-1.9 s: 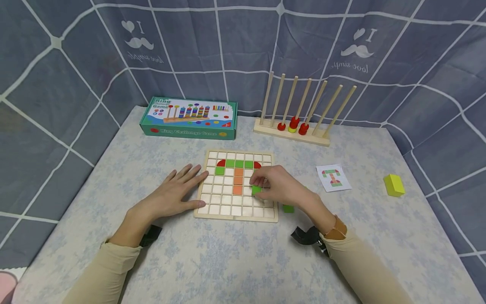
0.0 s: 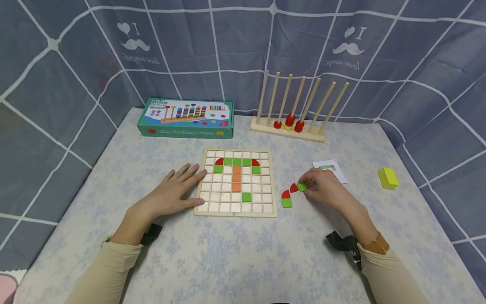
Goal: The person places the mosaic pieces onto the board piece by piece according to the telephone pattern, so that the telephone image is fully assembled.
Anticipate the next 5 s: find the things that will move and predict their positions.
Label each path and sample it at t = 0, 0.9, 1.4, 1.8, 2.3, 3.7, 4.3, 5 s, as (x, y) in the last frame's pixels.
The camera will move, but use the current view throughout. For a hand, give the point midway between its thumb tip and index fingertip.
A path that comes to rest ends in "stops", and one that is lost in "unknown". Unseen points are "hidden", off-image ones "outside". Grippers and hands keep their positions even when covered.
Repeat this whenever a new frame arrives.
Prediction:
green square tile: (302, 187) (243, 194) (236, 196) stops
green square tile: (286, 203) (286, 203) (286, 203) (286, 203) (287, 201) (264, 195) (228, 195) (225, 197)
right hand: (300, 188) (241, 196) (232, 200) (239, 200) (271, 199) (260, 198) (226, 198) (232, 202)

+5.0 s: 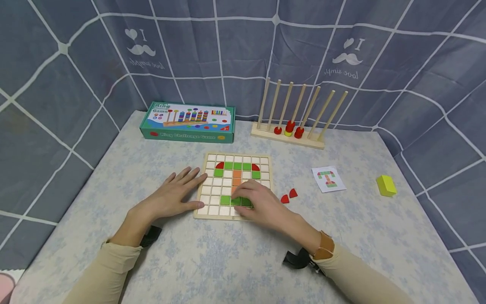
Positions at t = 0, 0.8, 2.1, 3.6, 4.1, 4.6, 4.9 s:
red quarter-circle tile: (285, 199) (285, 199) (227, 190) stops
right hand: (232, 205) (281, 199) (221, 193) (267, 184) (287, 192) (288, 196) (287, 197)

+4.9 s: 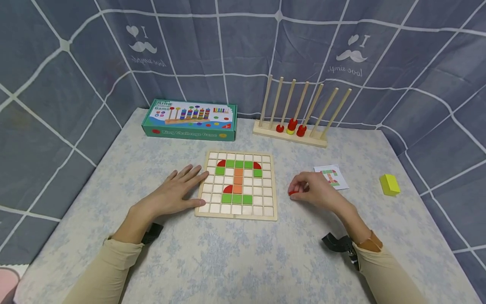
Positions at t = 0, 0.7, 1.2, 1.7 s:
red quarter-circle tile: (293, 193) (248, 190) stops
right hand: (288, 196) (244, 188) (248, 192) unknown

